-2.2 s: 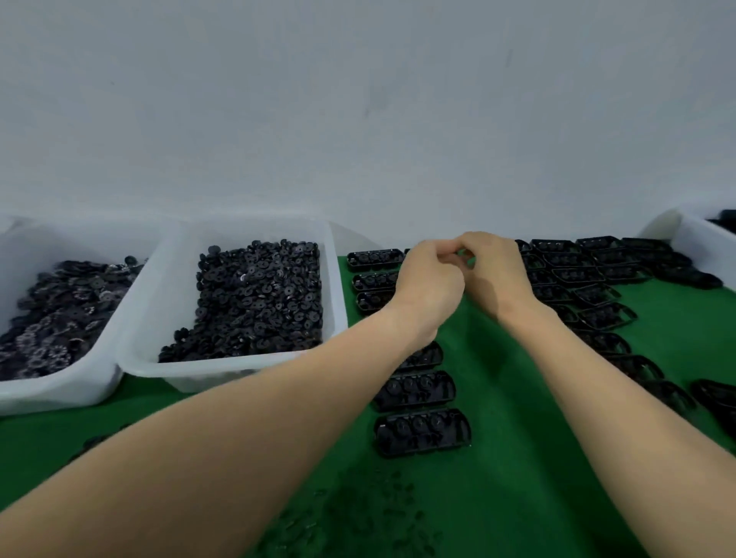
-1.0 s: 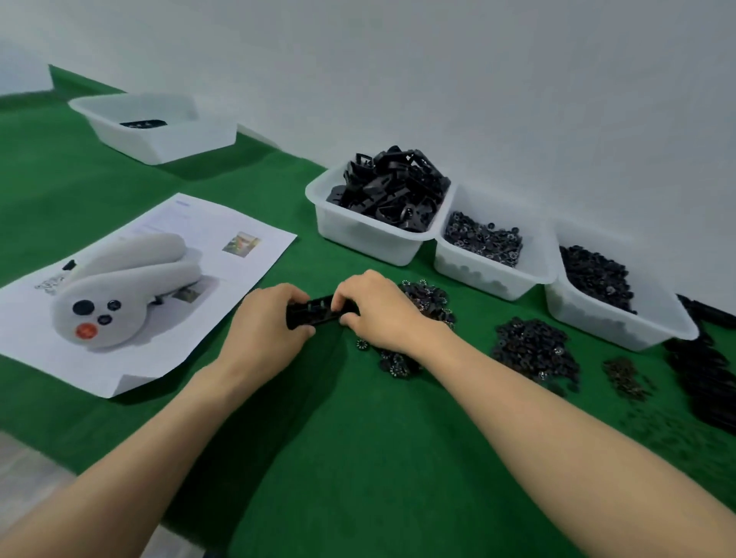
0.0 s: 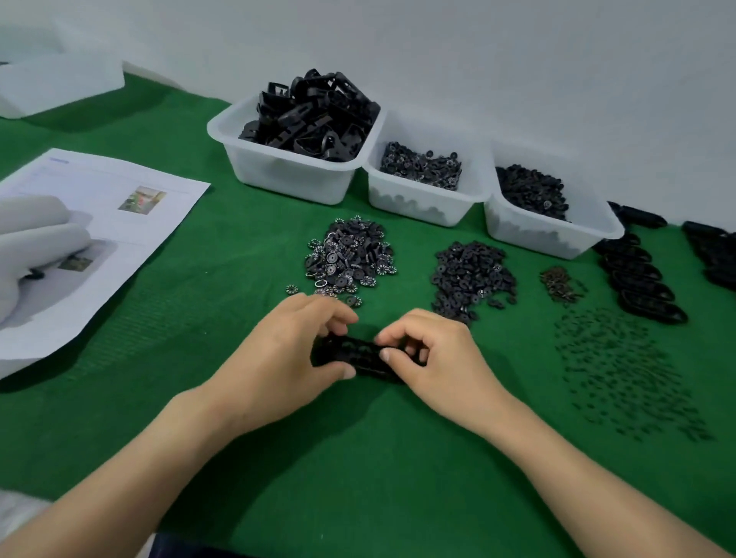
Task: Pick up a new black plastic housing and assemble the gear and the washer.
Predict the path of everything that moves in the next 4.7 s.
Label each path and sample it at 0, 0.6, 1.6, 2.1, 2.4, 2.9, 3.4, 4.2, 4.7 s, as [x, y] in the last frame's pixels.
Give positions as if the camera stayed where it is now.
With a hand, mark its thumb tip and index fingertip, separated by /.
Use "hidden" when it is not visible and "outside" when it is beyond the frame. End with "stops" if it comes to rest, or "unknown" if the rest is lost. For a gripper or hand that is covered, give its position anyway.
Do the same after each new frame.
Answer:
black plastic housing: [362, 357] [370, 377] [345, 355] [341, 357] [338, 358] [343, 357] [339, 360] [343, 363] [346, 362]
small black gear: hidden hidden [370, 321] [341, 358] [338, 357] hidden hidden hidden hidden
small black gear: hidden hidden [357, 312] [357, 312] [357, 312] [357, 312] [360, 355] hidden hidden
small black gear: hidden hidden hidden hidden hidden hidden hidden [344, 302] [367, 333]
left hand: [357, 371]/[362, 314] [358, 414]/[359, 369] [354, 395]/[343, 348] stops
right hand: [380, 353]/[373, 348] [380, 374]/[372, 369] [375, 330]/[371, 312] [345, 365]/[334, 355] [337, 361]/[325, 354] [365, 316]/[358, 306] [363, 360]/[354, 352] [340, 307]/[340, 304] [366, 337]/[366, 332]

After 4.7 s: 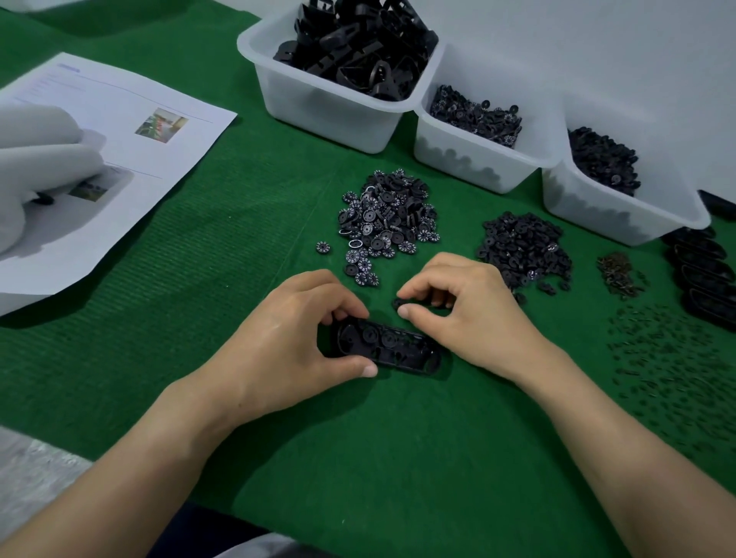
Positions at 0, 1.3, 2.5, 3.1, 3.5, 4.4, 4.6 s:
black plastic housing: [389, 346] [504, 366] stops
small black washer: hidden hidden [508, 317] [508, 317] [522, 339] hidden hidden
left hand: [383, 373]/[372, 322] [505, 389]/[489, 337] [490, 390]/[480, 342] stops
right hand: [398, 310]/[399, 303] [522, 327]/[523, 324] [500, 316]/[497, 303] [505, 330]/[501, 316] [507, 345]/[503, 337] [472, 310]/[481, 302] [481, 313]/[485, 311]

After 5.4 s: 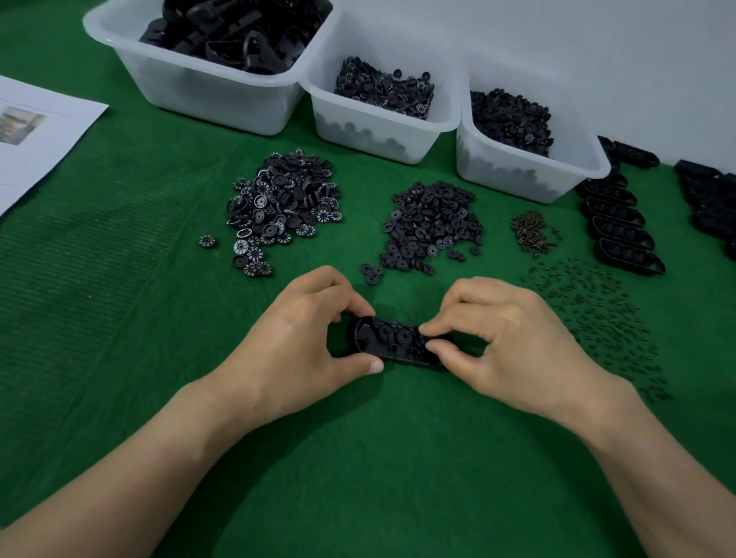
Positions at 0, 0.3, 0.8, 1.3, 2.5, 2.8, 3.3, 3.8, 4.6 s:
black plastic housing: [403, 343] [404, 343] [448, 384] [598, 457] [595, 453] [594, 452] [597, 453] [593, 451] [601, 454]
left hand: [387, 366]/[380, 321] [389, 368]/[381, 321] [430, 405]/[429, 355] [593, 485]/[571, 417] [602, 498]/[566, 425] [596, 491]/[561, 423] [595, 490]/[559, 420] [601, 493]/[555, 421] [616, 493]/[559, 421]
right hand: [427, 347]/[420, 334] [443, 328]/[427, 323] [539, 319]/[525, 315] [621, 407]/[624, 406] [572, 440]/[567, 438] [572, 437]/[577, 443] [565, 384]/[549, 370] [588, 433]/[593, 436] [591, 433]/[589, 435]

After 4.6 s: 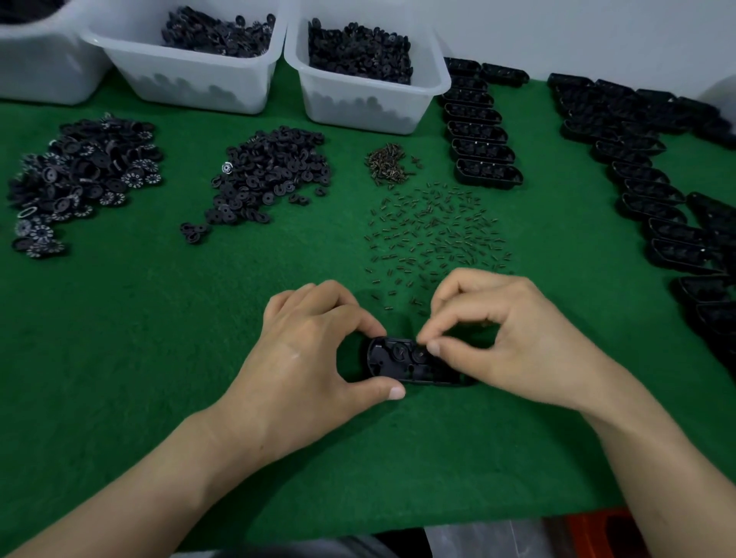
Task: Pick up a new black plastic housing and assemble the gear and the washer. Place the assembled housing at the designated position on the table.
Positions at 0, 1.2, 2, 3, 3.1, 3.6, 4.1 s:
black plastic housing: [419, 361] [421, 360] [423, 362] [543, 164] [550, 132] [525, 89] [506, 90]
left hand: [417, 393]/[392, 341] [422, 395]/[388, 343] [417, 396]/[390, 345] [493, 165]/[504, 131] [505, 132]/[509, 106] [498, 7]/[491, 67] outside/[486, 68]
right hand: [423, 345]/[415, 346] [441, 354]/[436, 351] [482, 341]/[468, 340] [562, 190]/[562, 187] [567, 153]/[567, 153] [547, 100]/[540, 101] [526, 99]/[523, 93]

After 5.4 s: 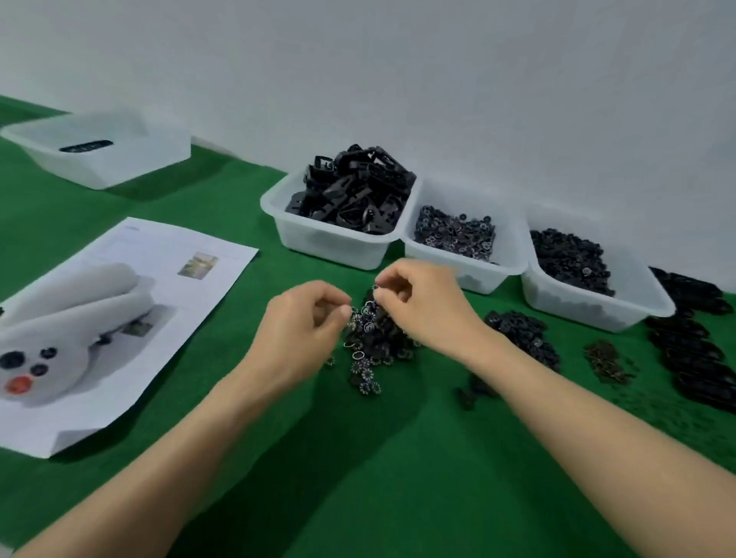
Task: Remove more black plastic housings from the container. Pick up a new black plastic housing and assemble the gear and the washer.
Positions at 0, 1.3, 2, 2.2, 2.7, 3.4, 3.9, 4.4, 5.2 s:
bunch of black plastic housings: hidden [359, 152] [247, 313] [241, 313] [237, 319] [234, 324] stops
black plastic housing: hidden hidden hidden [269, 322] [369, 412] [394, 450] [373, 450] stops
small black gear: hidden hidden hidden hidden hidden hidden hidden [383, 406] [354, 441]
left hand: [349, 305]/[355, 305] [338, 168]/[356, 117] [248, 357]/[233, 258] [243, 362]/[223, 264] [254, 338]/[223, 265] [374, 487]/[377, 423] [350, 477]/[351, 428] stops
right hand: [373, 291]/[373, 285] [359, 172]/[351, 125] [246, 335]/[221, 269] [248, 332]/[226, 258] [349, 411]/[360, 393] [422, 476]/[405, 441] [385, 388]/[380, 380] [387, 413]/[383, 400] [357, 442]/[340, 435]

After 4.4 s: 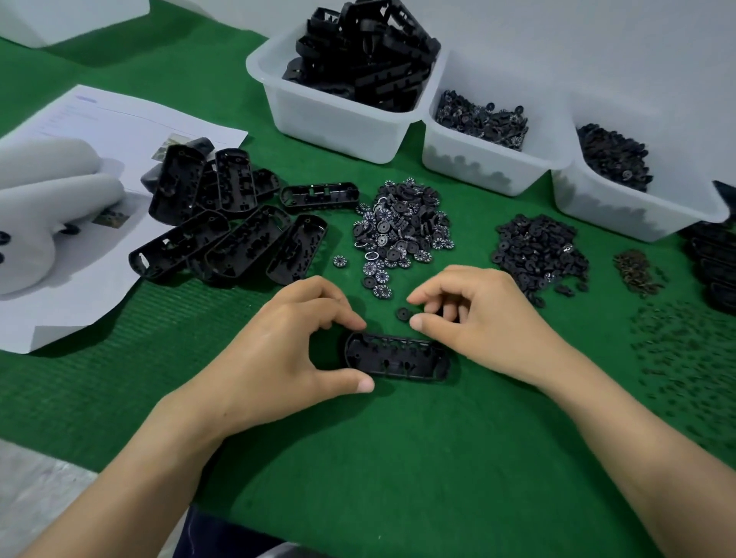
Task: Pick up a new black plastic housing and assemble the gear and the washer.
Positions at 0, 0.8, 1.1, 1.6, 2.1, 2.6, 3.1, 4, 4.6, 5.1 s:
small black gear: [404, 314] [374, 348] [377, 349] stops
small black gear: hidden hidden hidden [404, 312] [403, 315] [397, 350] [397, 355] stops
small black gear: hidden hidden hidden [387, 312] [387, 312] [387, 312] [388, 311] [416, 350] [416, 356] [419, 360]
right hand: [408, 321]/[405, 308] [377, 349]/[359, 342] [394, 289]/[394, 290] [415, 316]/[408, 311] [402, 322]/[399, 313] [402, 354]/[393, 349] [393, 314]/[382, 303] [421, 357]/[410, 349] [419, 360]/[412, 355] [442, 327]/[426, 334]

